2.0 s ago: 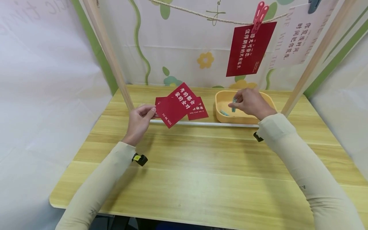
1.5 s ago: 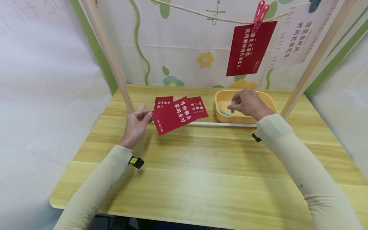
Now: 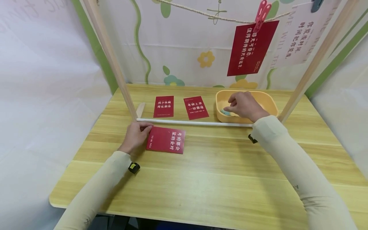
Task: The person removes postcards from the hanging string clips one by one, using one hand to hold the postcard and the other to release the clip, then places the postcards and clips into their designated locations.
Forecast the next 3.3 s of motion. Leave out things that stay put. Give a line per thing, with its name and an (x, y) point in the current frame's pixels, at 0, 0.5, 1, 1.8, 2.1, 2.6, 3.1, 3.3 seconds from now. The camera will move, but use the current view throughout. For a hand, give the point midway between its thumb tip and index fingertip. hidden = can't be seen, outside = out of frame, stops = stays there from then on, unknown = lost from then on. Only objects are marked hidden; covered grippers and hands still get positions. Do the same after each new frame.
left hand: (151, 126) (150, 126) (158, 121) (176, 108) (182, 105) (189, 101) (195, 95) (199, 93)
right hand: (227, 106) (226, 102) (229, 93) (238, 84) (241, 77) (248, 67) (257, 55) (260, 51)

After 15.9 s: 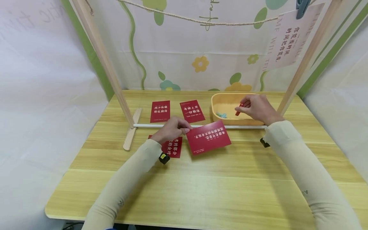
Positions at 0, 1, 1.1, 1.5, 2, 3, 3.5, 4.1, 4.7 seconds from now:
red postcard with two long text lines: (208, 138) (206, 145) stops
red clothespin: (239, 111) (237, 111) (237, 111) (236, 115) (231, 116) stops
left hand: (190, 131) (191, 136) (192, 136) (190, 135) (190, 129) (197, 123) (200, 119) (202, 113) (208, 103)
right hand: (239, 108) (238, 110) (238, 110) (238, 109) (236, 106) (239, 94) (239, 90) (243, 86) (258, 69)

